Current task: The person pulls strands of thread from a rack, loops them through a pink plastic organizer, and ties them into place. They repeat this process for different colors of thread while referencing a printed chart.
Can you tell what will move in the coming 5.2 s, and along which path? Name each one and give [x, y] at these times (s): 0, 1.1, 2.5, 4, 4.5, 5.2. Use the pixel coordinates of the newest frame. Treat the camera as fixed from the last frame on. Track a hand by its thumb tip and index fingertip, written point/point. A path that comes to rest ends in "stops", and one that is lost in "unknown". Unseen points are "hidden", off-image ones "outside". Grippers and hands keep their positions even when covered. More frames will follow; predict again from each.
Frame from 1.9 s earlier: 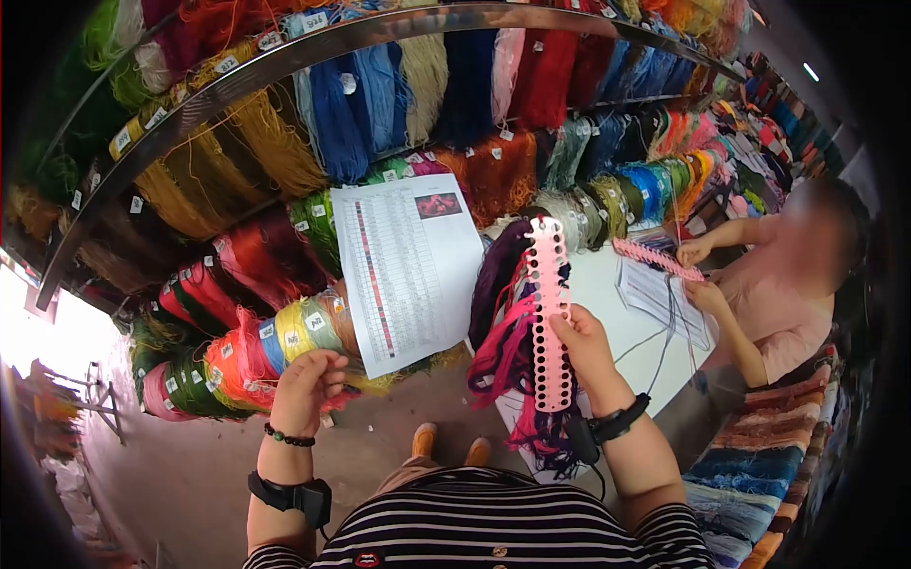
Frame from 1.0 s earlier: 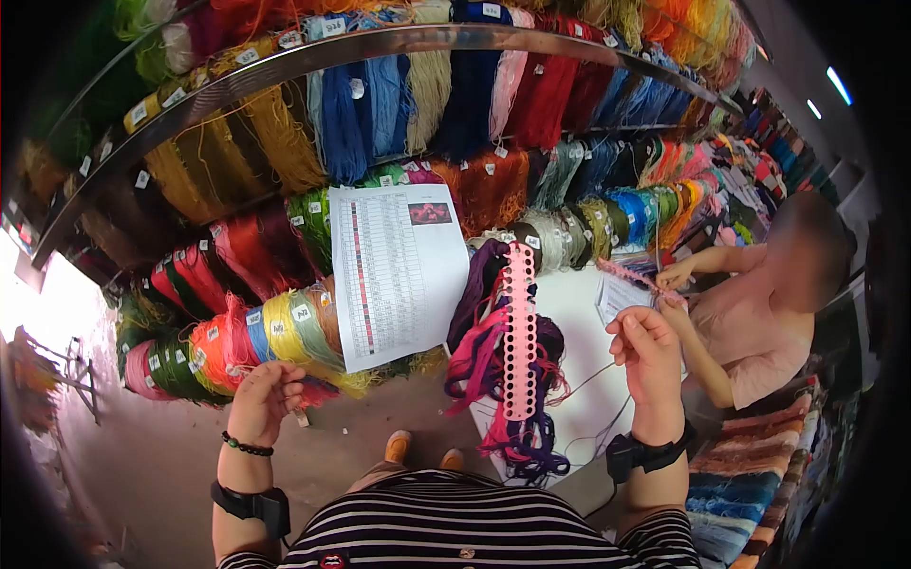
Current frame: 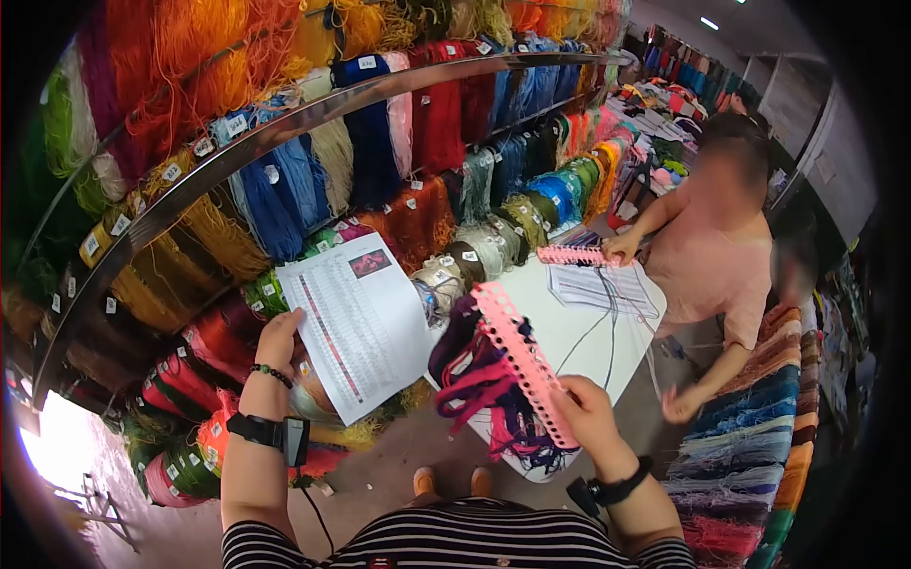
pink plastic thread organizer with threads: [524, 363] [792, 441] [759, 222] [674, 112] [646, 91] [628, 117]
printed color chart: [356, 324] [689, 420] [757, 284] [660, 144] [643, 110] [622, 129]
left hand: [299, 312]/[306, 316] [677, 438]/[666, 445] [761, 281]/[758, 285] [662, 141]/[657, 141] [642, 105]/[638, 105] [623, 125]/[619, 125]
right hand: [554, 395]/[557, 385] [786, 466]/[784, 462] [763, 230]/[761, 231] [681, 115]/[679, 115] [654, 94]/[651, 95] [634, 117]/[629, 119]

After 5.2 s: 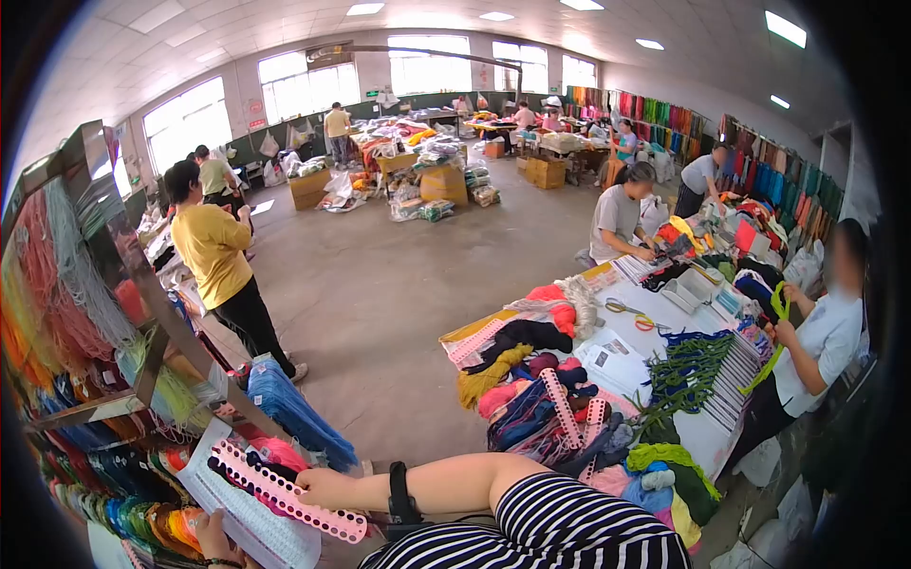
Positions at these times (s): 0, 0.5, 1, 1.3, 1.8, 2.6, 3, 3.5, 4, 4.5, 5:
left hand: [216, 511]/[218, 506] [164, 494]/[166, 486] [147, 476]/[150, 465] [90, 432]/[95, 427] [20, 327]/[26, 322] [28, 253]/[30, 254] [18, 261]/[21, 261] stops
right hand: [298, 497]/[299, 493] [298, 506]/[303, 506] [299, 508]/[302, 508] [289, 509]/[293, 509] [293, 512]/[297, 512] [286, 514]/[287, 512] [287, 511]/[287, 511] stops

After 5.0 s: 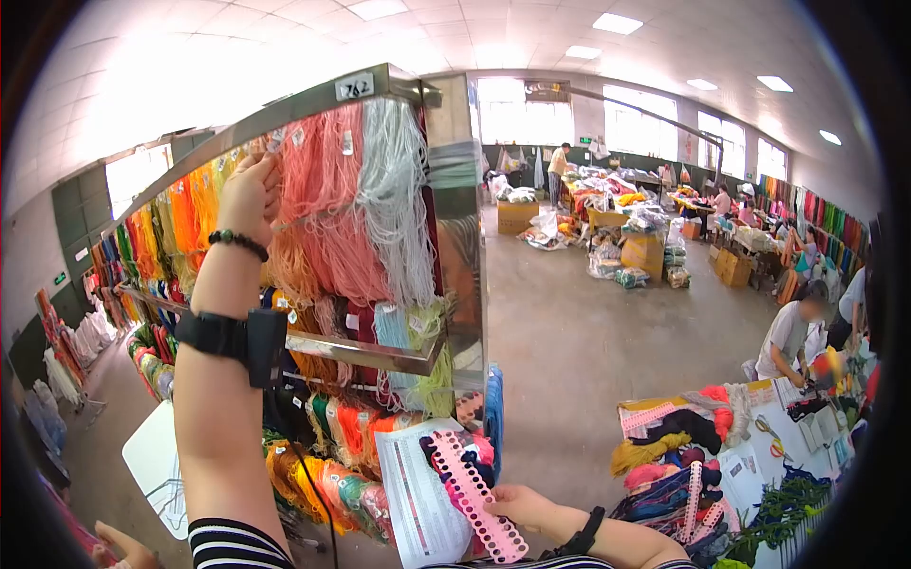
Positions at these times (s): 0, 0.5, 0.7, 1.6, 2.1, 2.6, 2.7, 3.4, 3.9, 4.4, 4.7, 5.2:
pink plastic thread organizer with threads: [474, 496] [476, 495] [476, 494] [423, 484] stops
salmon pink thread strand: hidden [237, 428] outside [367, 548] [366, 513] [403, 467] [412, 460] [499, 474] hidden hidden hidden hidden
left hand: [271, 156]/[277, 159] [230, 512]/[233, 518] outside [353, 548]/[360, 550] [351, 562]/[361, 563] [369, 565]/[380, 568] [375, 564]/[385, 568] [358, 498]/[373, 499] [383, 478]/[394, 479] [402, 480]/[395, 466] [405, 484]/[396, 465] [391, 482]/[390, 472]
right hand: [483, 506]/[481, 506] [483, 503]/[481, 504] [483, 500]/[479, 499] [389, 541]/[368, 526] [377, 516]/[373, 518] [406, 468]/[397, 494] [419, 447]/[408, 481] [478, 408]/[476, 403] [411, 477]/[416, 483] stops

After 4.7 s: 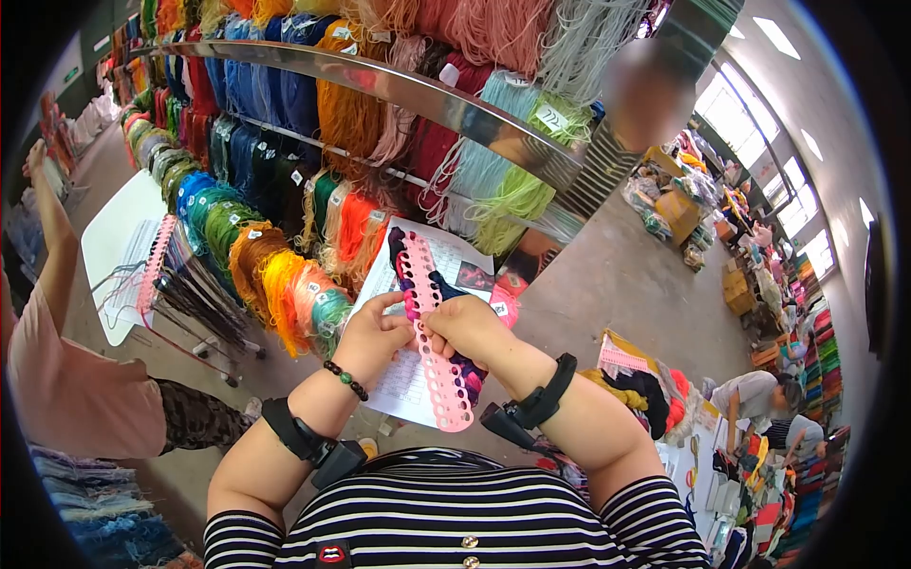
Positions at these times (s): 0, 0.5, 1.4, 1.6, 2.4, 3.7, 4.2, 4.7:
pink plastic thread organizer with threads: [434, 333] [432, 334] [430, 338] [430, 339] [430, 340] [487, 334] [525, 347] [522, 351]
salmon pink thread strand: hidden hidden [397, 336] [399, 339] [408, 321] [384, 343] [382, 400] [453, 390]
left hand: [411, 331]/[404, 299] [395, 324]/[394, 306] [380, 336]/[377, 309] [382, 335]/[378, 310] [395, 310]/[398, 290] [275, 321]/[288, 320] [264, 399]/[263, 380] [299, 346]/[310, 345]
right hand: [425, 318]/[428, 335] [424, 322]/[426, 338] [422, 325]/[427, 336] [425, 330]/[427, 333] [433, 327]/[429, 323] [497, 334]/[498, 338] [539, 349]/[533, 344] [537, 350]/[530, 345]

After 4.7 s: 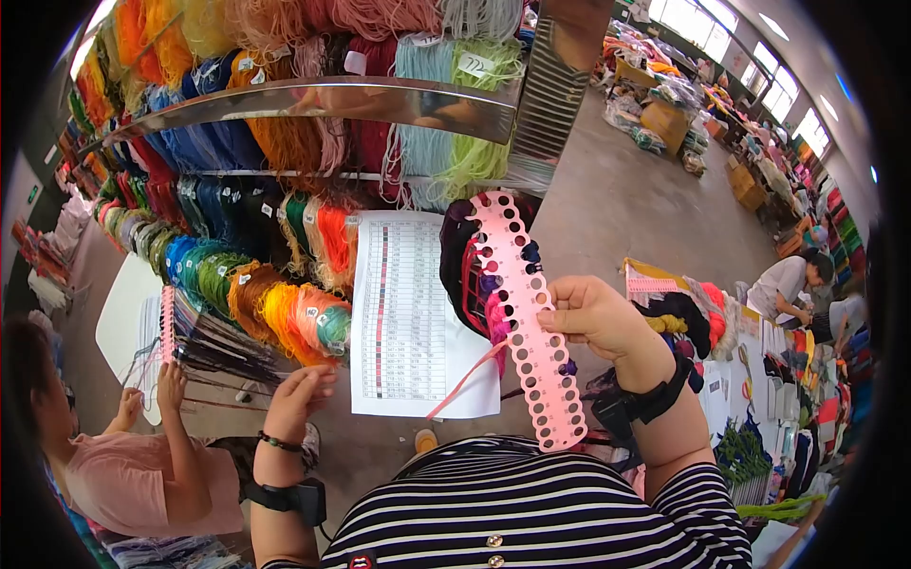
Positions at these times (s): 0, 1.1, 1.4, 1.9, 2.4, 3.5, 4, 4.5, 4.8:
pink plastic thread organizer with threads: [528, 320] [511, 316] [479, 318] [453, 328] [432, 324] stops
salmon pink thread strand: [464, 381] [461, 375] [435, 374] [413, 377] [406, 365] [407, 375] stops
left hand: [313, 374]/[325, 369] [328, 353]/[341, 353] [300, 334]/[312, 336] [301, 337]/[315, 340] [262, 218]/[283, 211] [345, 133]/[350, 135] [369, 134]/[370, 132] [334, 133]/[333, 129] [346, 135]/[349, 129]
right hand: [542, 317]/[534, 312] [522, 308]/[517, 308] [489, 304]/[486, 304] [461, 311]/[462, 308] [435, 319]/[455, 305] stops

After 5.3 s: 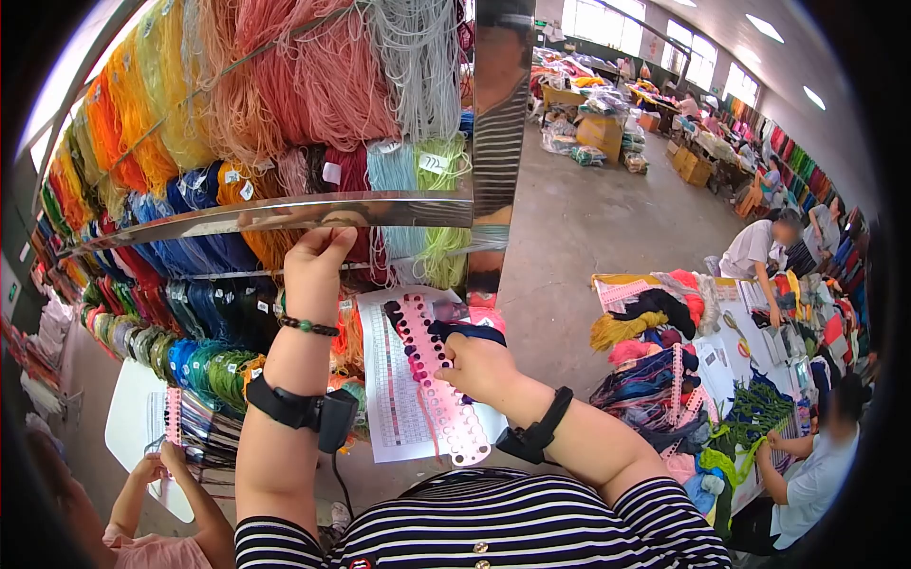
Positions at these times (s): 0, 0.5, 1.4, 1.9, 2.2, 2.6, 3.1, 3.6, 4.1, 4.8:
left hand: [348, 229]/[348, 229] [322, 222]/[333, 233] [321, 528]/[320, 528] [349, 244]/[345, 235] [351, 232]/[346, 234] [345, 248]/[344, 246] [342, 246]/[344, 246] [356, 240]/[351, 235] [344, 242]/[344, 241] [341, 240]/[340, 239]

